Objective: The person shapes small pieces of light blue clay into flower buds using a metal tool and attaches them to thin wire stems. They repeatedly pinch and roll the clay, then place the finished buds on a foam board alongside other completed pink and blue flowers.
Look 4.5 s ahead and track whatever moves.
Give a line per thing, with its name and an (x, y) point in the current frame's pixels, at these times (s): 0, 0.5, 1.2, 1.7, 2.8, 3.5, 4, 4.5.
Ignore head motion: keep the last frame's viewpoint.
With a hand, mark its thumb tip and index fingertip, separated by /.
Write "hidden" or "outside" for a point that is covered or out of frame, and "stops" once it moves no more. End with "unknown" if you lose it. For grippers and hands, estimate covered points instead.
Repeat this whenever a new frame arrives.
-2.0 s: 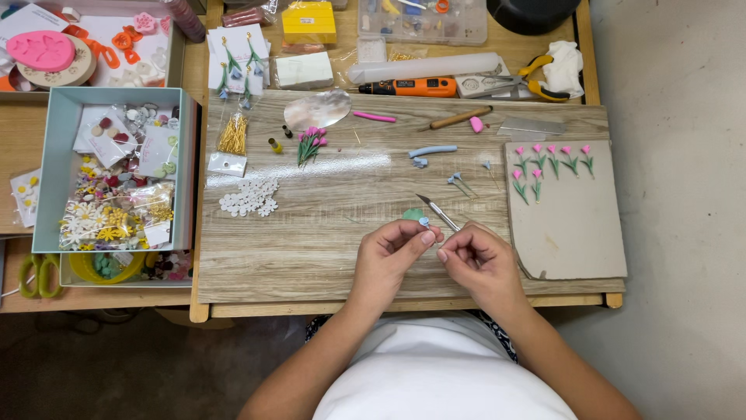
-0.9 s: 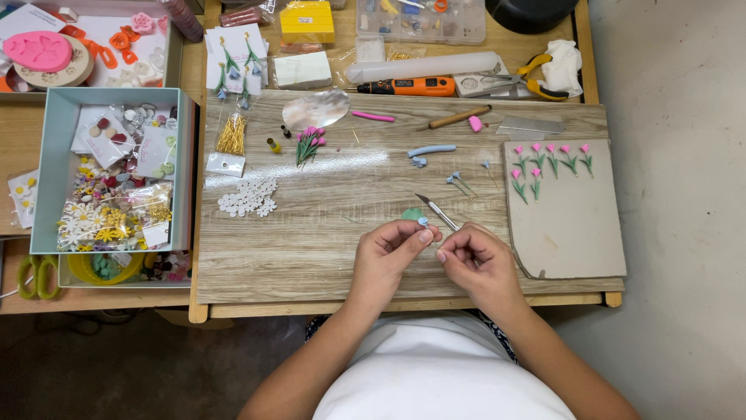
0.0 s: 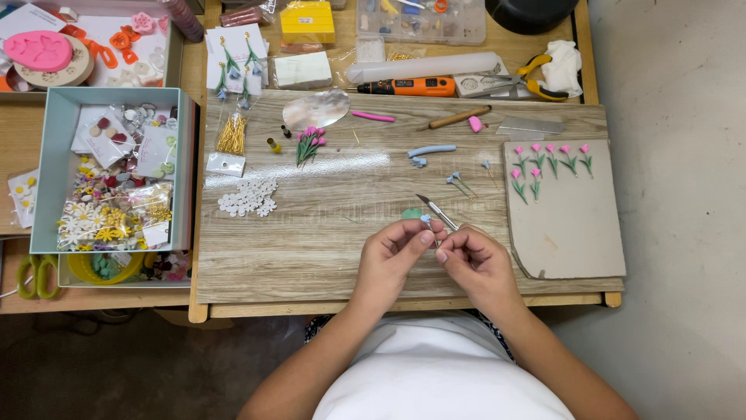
light blue clay flower bud on a thin wire stem: (429, 225) (427, 227) (427, 224) (433, 228) (442, 239) (446, 233) stops
left hand: (435, 231)/(440, 226) (436, 234)/(434, 231) (431, 228)/(433, 227) (435, 235)/(443, 234) (410, 232)/(447, 250) (401, 226)/(445, 237) (403, 222)/(448, 239) (386, 215)/(441, 233)
right hand: (438, 254)/(439, 255) (437, 253)/(440, 254) (434, 257)/(438, 253) (445, 241)/(449, 213) (438, 250)/(451, 197) (448, 239)/(466, 193) (435, 245)/(455, 196) (448, 235)/(469, 185)

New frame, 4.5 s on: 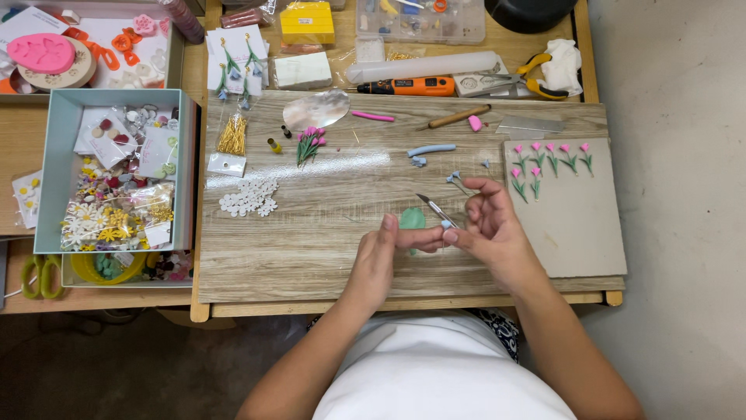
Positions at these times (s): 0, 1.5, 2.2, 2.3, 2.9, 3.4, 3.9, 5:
light blue clay flower bud on a thin wire stem: (448, 230) (435, 213) (435, 211) (437, 210) (451, 219) (447, 222) (444, 226) (449, 221)
left hand: (385, 215)/(441, 232) (431, 225)/(431, 198) (431, 227)/(434, 222) (427, 227)/(432, 223) (424, 232)/(443, 234) (417, 234)/(441, 242) (407, 232)/(441, 242) (395, 225)/(447, 237)
right hand: (448, 234)/(469, 184) (430, 245)/(433, 254) (446, 235)/(447, 237) (453, 229)/(457, 212) (445, 236)/(458, 192) (441, 244)/(459, 198) (439, 246)/(459, 213) (450, 237)/(472, 210)

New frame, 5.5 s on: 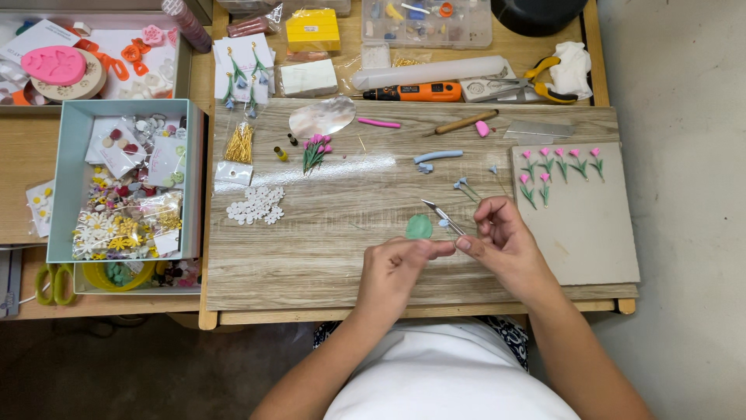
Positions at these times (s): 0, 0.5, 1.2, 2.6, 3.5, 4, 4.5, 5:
left hand: (426, 241)/(451, 247) (449, 252)/(447, 247) (450, 245)/(450, 234) (448, 247)/(450, 243) (432, 242)/(458, 243) (430, 240)/(458, 243) (422, 238)/(458, 244) (420, 237)/(457, 242)
right hand: (460, 241)/(479, 217) (460, 236)/(457, 234) (449, 253)/(451, 255) (450, 246)/(455, 239) (456, 245)/(478, 226) (460, 243)/(483, 226) stops

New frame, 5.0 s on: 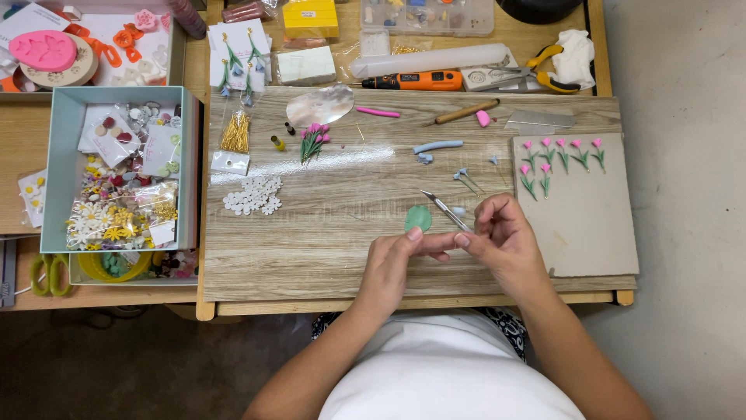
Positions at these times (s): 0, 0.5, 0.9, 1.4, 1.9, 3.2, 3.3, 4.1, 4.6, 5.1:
light blue clay flower bud on a thin wire stem: (459, 219) (458, 225) (461, 223) (462, 221) (477, 224) (478, 228) (476, 225) (475, 226) (481, 225) (482, 225)
left hand: (419, 228)/(457, 234) (426, 232)/(456, 239) (419, 231)/(455, 237) (450, 244)/(459, 236) (454, 248)/(453, 241) (454, 244)/(458, 252) (452, 243)/(456, 251) (453, 243)/(460, 251) (449, 241)/(446, 241) (448, 245)/(446, 244)
right hand: (460, 234)/(485, 219) (454, 239)/(480, 220) (456, 238)/(482, 219) (456, 238)/(455, 228) (466, 235)/(458, 222) (467, 238)/(456, 229) (467, 242)/(457, 226) (465, 245)/(462, 234) (467, 241)/(467, 229) (471, 237)/(470, 231)

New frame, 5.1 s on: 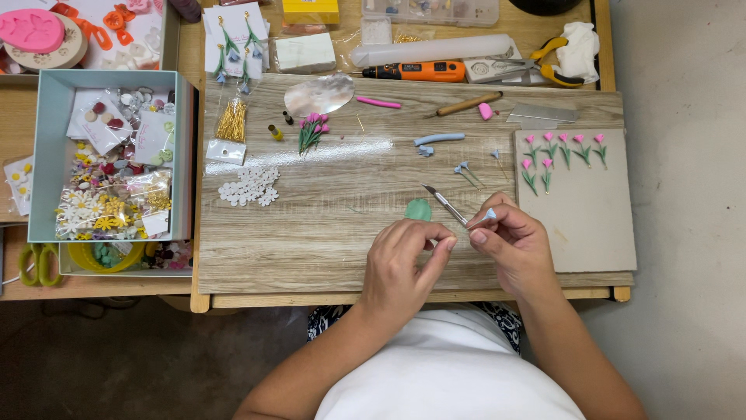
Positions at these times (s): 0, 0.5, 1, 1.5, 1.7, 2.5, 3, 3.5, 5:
light blue clay flower bud on a thin wire stem: (483, 219) (484, 223) (473, 223) (473, 226) (476, 226) (465, 228) (472, 228) (464, 224) (455, 217)
left hand: (449, 239)/(447, 238) (453, 242)/(460, 231) (458, 244)/(458, 234) (445, 243)/(461, 239) (442, 243)/(459, 241) (445, 242)/(465, 247) (422, 238)/(453, 243) (435, 233)/(465, 237) (440, 228)/(444, 229)
right hand: (471, 231)/(470, 225) (475, 229)/(474, 227) (464, 234)/(464, 226) (465, 236)/(490, 205) (466, 237)/(493, 206) (452, 247)/(478, 209) (457, 241)/(481, 197) (452, 241)/(468, 195) (459, 232)/(461, 224)

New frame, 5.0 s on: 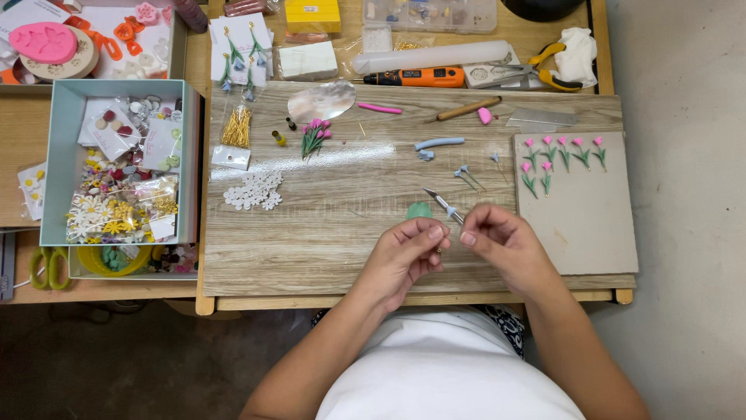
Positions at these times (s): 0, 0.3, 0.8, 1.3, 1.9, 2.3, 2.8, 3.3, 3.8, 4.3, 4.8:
light blue clay flower bud on a thin wire stem: (456, 219) (436, 215) (442, 219) stops
right hand: (459, 235)/(462, 227) (445, 246)/(439, 253) (445, 243)/(443, 247) (448, 244)/(445, 251) (445, 247)/(445, 253) (445, 249)/(444, 254) (446, 245)/(444, 252) (443, 248)/(442, 255) (445, 241)/(441, 246) (443, 243)/(442, 251) (439, 243)/(440, 246)

